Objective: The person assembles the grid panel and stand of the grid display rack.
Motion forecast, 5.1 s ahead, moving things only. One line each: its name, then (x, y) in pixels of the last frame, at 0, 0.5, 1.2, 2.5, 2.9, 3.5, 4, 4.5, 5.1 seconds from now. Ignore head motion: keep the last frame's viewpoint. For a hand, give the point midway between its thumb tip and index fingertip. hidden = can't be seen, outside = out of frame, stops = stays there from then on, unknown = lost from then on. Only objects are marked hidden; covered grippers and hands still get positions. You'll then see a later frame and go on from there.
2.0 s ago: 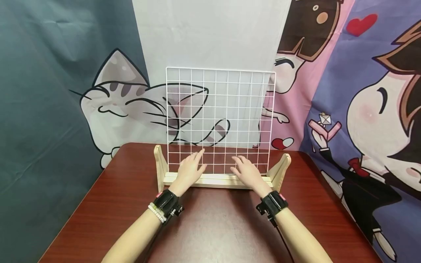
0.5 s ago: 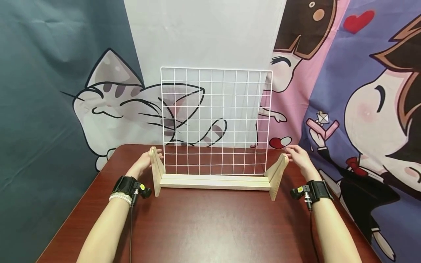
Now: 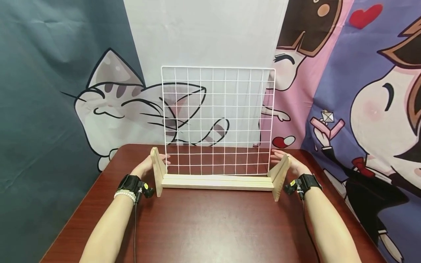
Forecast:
white wire grid panel: (218, 123) (218, 123) (218, 124) (218, 97) (219, 76) (219, 66) (223, 73) (224, 79) (224, 85)
left hand: (167, 158) (167, 156) (166, 156) (158, 134) (154, 122) (148, 117) (149, 122) (150, 127) (150, 131)

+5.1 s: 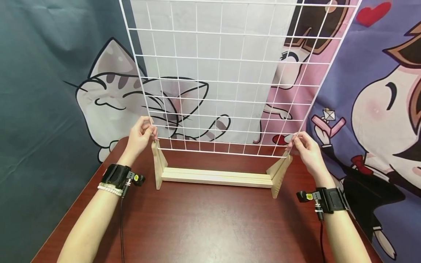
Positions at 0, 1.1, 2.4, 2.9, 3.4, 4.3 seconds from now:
white wire grid panel: (228, 80) (228, 82) (229, 86) (228, 87) stops

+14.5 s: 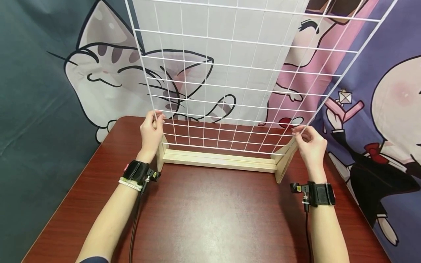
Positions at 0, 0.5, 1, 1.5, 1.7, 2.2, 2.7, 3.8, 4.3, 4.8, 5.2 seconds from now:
white wire grid panel: (235, 84) (235, 85) (235, 84) (235, 85) (234, 85) (235, 85) (237, 89) (237, 91) (237, 91) stops

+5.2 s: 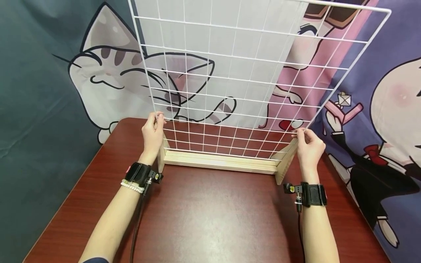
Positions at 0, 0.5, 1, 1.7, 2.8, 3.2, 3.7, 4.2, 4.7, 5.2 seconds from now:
white wire grid panel: (236, 96) (234, 97) (233, 97) (234, 97) (233, 98) (233, 98) (233, 100) (233, 103) stops

